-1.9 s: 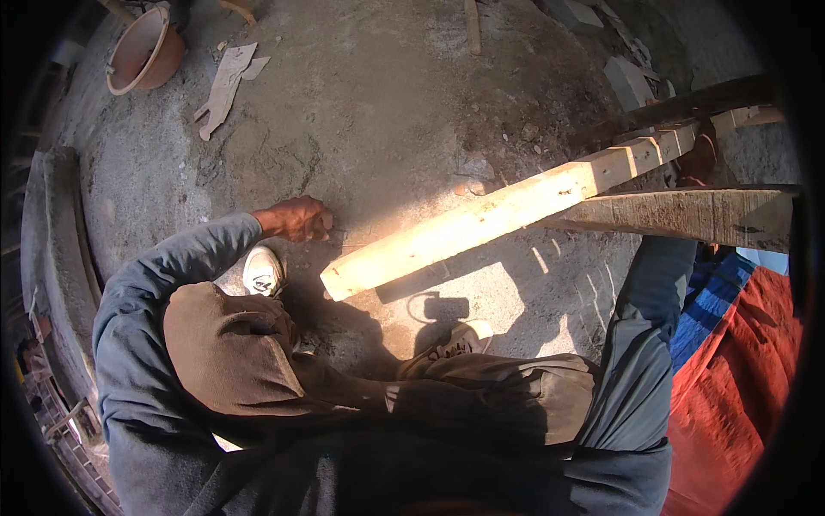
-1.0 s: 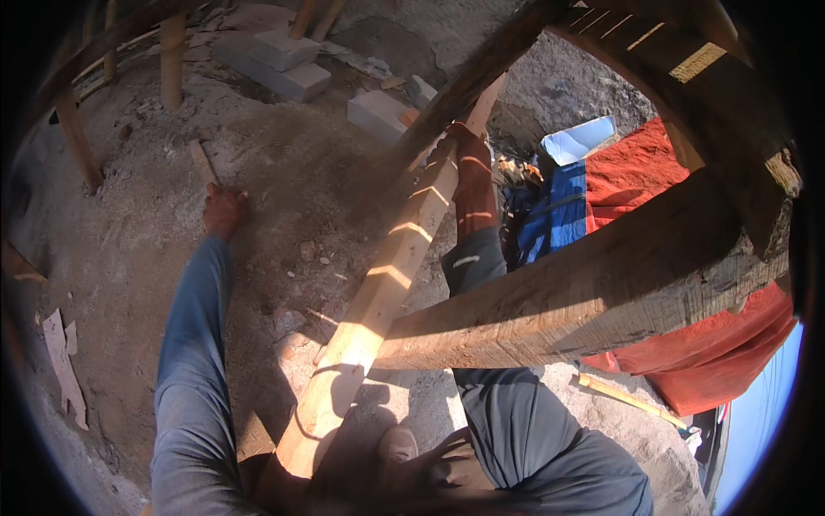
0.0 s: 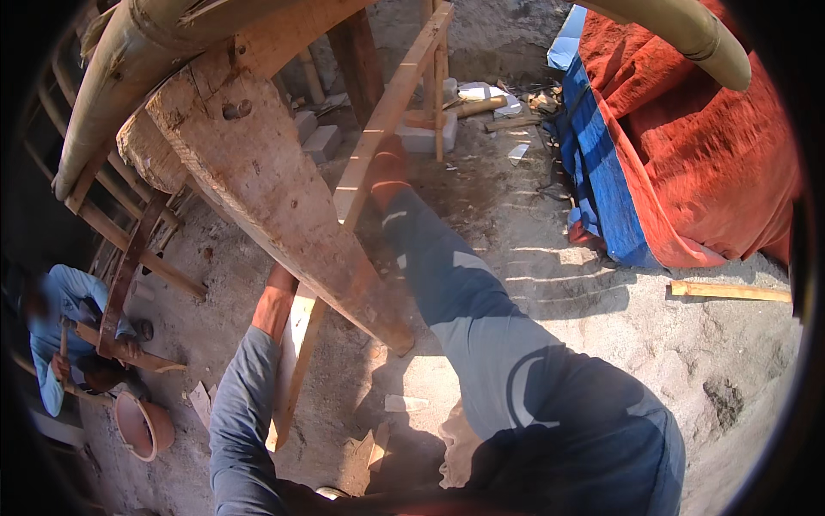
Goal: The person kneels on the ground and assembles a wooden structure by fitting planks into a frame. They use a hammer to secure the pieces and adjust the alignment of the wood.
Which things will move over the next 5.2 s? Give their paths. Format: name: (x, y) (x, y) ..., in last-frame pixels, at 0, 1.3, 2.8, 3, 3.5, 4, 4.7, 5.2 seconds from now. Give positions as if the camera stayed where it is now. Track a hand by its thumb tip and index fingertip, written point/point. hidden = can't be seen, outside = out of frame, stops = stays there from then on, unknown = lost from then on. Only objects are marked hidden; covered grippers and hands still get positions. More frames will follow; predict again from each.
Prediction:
long pale wooden plank: (348, 204) (373, 254) (386, 252) (381, 242) (395, 157) (388, 218) (393, 224) (384, 236)
hammer with wooden handle: hidden hidden (354, 331) (353, 331) (409, 217) (465, 108) (448, 81) (441, 93)
left hand: (302, 226)/(317, 228) (355, 298)/(358, 297) (377, 325)/(368, 321) (370, 321)/(336, 301) (374, 316)/(381, 319) (367, 320)/(377, 333) (375, 322)/(383, 334) (367, 326)/(375, 341)
right hand: (382, 131)/(377, 130) (396, 150)/(388, 174) (382, 281)/(381, 287) (377, 271)/(377, 275) (442, 173)/(450, 169) (437, 117)/(446, 114) (438, 70)/(437, 68) (425, 80)/(421, 81)

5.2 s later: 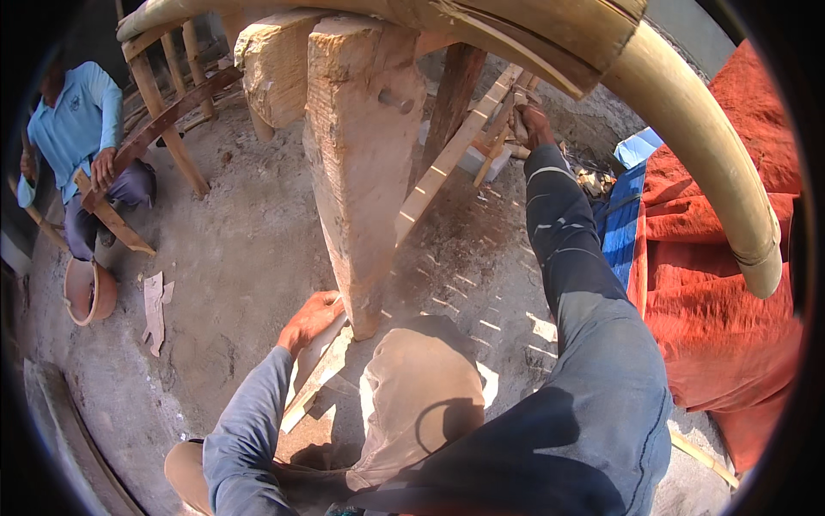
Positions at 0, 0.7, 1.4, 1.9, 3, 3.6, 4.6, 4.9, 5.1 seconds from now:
long pale wooden plank: (406, 222) (419, 214) (420, 193) (410, 211) (339, 313) (349, 314) (344, 314) (348, 313) (337, 322)
hammer with wooden handle: (520, 120) (517, 114) (506, 107) (514, 127) (489, 144) (502, 135) (503, 121) (520, 126) (544, 117)
left hand: (350, 293)/(350, 309) (346, 351)/(341, 328) (326, 357)/(322, 330) (334, 354)/(334, 332) (342, 346)/(331, 333) (325, 376)/(318, 366) (326, 370)/(319, 367) (326, 361)/(323, 370) (317, 367)/(316, 373)
right hand: (513, 102)/(509, 101) (517, 101)/(512, 100) (487, 104)/(496, 93) (511, 102)/(517, 96) (498, 106)/(482, 107) (499, 102)/(496, 106) (491, 93)/(490, 94) (517, 107)/(514, 106) (539, 97)/(537, 97)

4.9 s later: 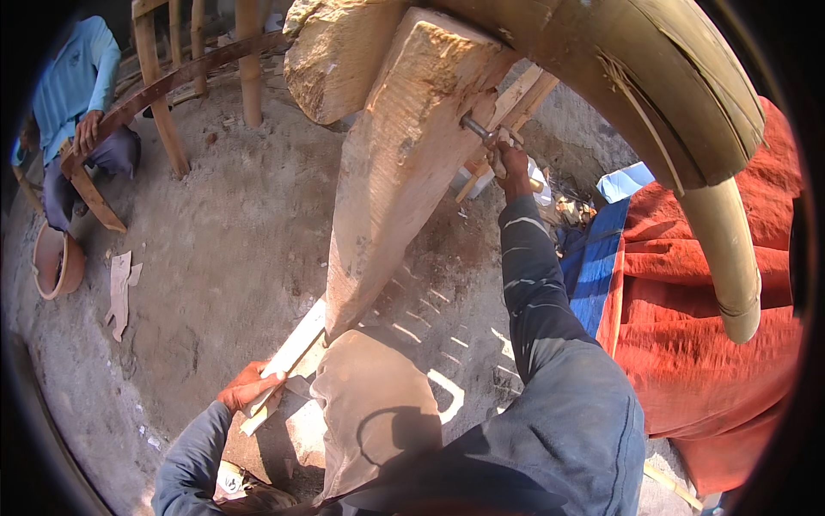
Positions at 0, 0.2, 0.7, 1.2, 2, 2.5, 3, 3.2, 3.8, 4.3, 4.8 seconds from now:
long pale wooden plank: (309, 328) (297, 335) (294, 334) (390, 228) (403, 227) (387, 231) (381, 231) (386, 233) (373, 236) (303, 325) (301, 318)
hammer with wooden handle: (499, 157) (523, 151) (526, 135) (517, 125) (554, 137) (507, 129) (522, 131) (506, 129) (500, 126) (494, 188) (391, 331)
left hand: (285, 375)/(281, 383) (275, 381)/(273, 386) (275, 381)/(271, 387) (277, 377)/(273, 382) (289, 371)/(285, 378) (282, 376)/(277, 383) (275, 376)/(270, 385) (279, 373)/(273, 383) (273, 376)/(265, 388) (279, 376)/(270, 387) (269, 376)/(263, 395)
right hand: (500, 139)/(497, 138) (522, 132)/(519, 131) (519, 122)/(514, 121) (515, 107)/(511, 109) (553, 127)/(556, 124) (513, 130)/(514, 131) (507, 138)/(522, 129) (494, 152)/(517, 131) (494, 159)/(507, 139) (484, 215)/(502, 198) (389, 309)/(377, 305)

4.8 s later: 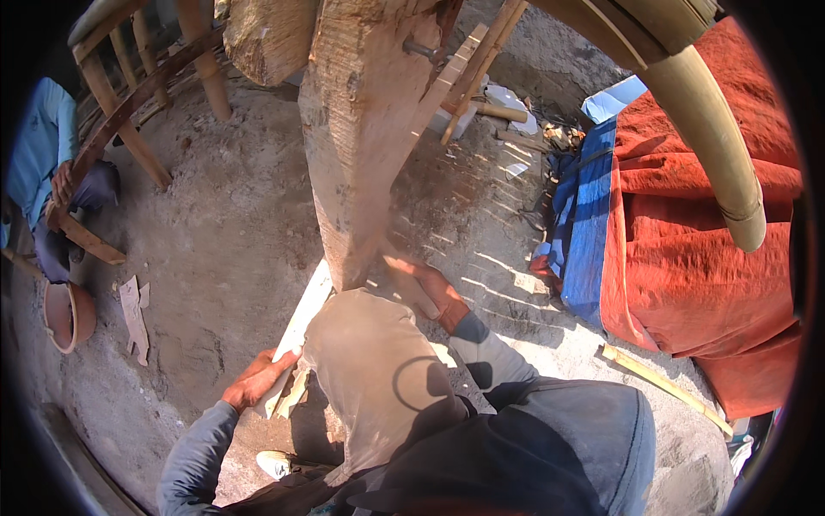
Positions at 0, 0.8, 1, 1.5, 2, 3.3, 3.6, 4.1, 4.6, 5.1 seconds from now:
long pale wooden plank: (317, 286) (326, 270) (340, 251) (334, 260) (341, 271) (321, 280) (313, 282) (313, 278) (309, 277) (319, 272)
hammer with wooden handle: (407, 281) (416, 270) (430, 268) (448, 316) (466, 362) (338, 417) (341, 414) (341, 368) (334, 365) (330, 331)
left hand: (297, 351)/(295, 371) (297, 355)/(288, 380) (297, 354)/(299, 381) (291, 379)/(308, 364) (292, 370)/(316, 384) (291, 365)/(316, 375) (286, 363)/(319, 380) (281, 359)/(313, 376) (282, 356)/(322, 386) (283, 353)/(326, 370)
right hand: (402, 259)/(389, 258) (414, 249)/(399, 253) (431, 260)/(418, 265) (432, 374)/(429, 375) (437, 406)/(439, 404) (321, 386)/(324, 385) (320, 386)/(323, 373) (323, 372)/(329, 357) (316, 372)/(323, 356) (314, 378)/(321, 357)

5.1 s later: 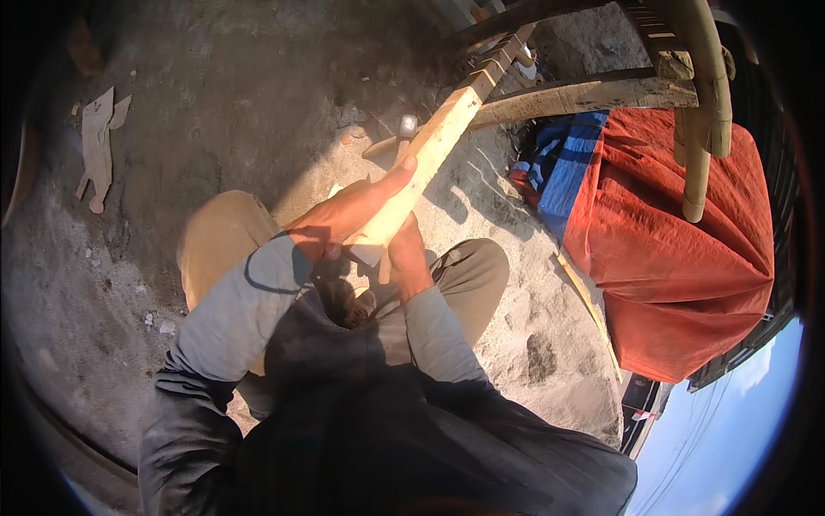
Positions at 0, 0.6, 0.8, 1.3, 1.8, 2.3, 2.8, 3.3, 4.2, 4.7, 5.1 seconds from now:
long pale wooden plank: (462, 104) (464, 105) (458, 101) (460, 99) (459, 95) (477, 72) (455, 66) (443, 62) (436, 67) (423, 85) (458, 90)
hammer with wooden handle: (402, 161) (533, 210) (559, 177) (471, 136) (445, 128) (464, 86) (490, 65) (480, 55) (459, 107) (453, 126) (439, 148)
left hand: (405, 164)/(394, 199) (422, 173)/(394, 205) (415, 174)/(385, 193) (383, 176)/(384, 213) (362, 167)/(366, 212) (362, 167)/(344, 185) (359, 169)/(330, 183) (302, 135)/(315, 161) (262, 141)/(276, 158) (252, 159)/(264, 164) (347, 168)/(342, 195)
right hand: (373, 207)/(375, 188) (536, 196)/(523, 195) (549, 181)/(547, 185) (461, 140)/(458, 136) (438, 137)/(437, 140) (468, 78)/(462, 78) (488, 60)/(486, 58) (480, 51)/(477, 47) (460, 129)/(451, 106) (451, 138)/(443, 110) (436, 150)/(433, 149)

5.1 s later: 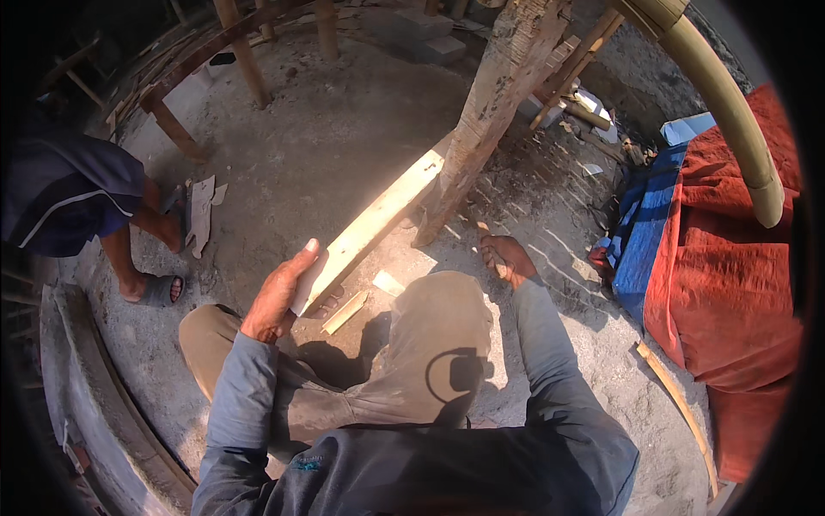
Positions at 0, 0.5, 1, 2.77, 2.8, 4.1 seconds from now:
long pale wooden plank: (429, 165) (434, 161) (462, 139) (442, 164) (440, 163) (410, 151)
hammer with wooden handle: (486, 236) (490, 199) (514, 195) (496, 253) (496, 251) (514, 259)
left hand: (306, 238)/(333, 267) (282, 215)/(328, 245) (273, 219)/(317, 243) (278, 226)/(331, 254) (281, 230)/(336, 261) (338, 274)/(368, 262)
right hand: (482, 239)/(481, 238) (485, 233)/(479, 217) (501, 195)/(499, 195) (492, 257)/(490, 251) (494, 266)/(491, 263) (497, 222)/(501, 226)

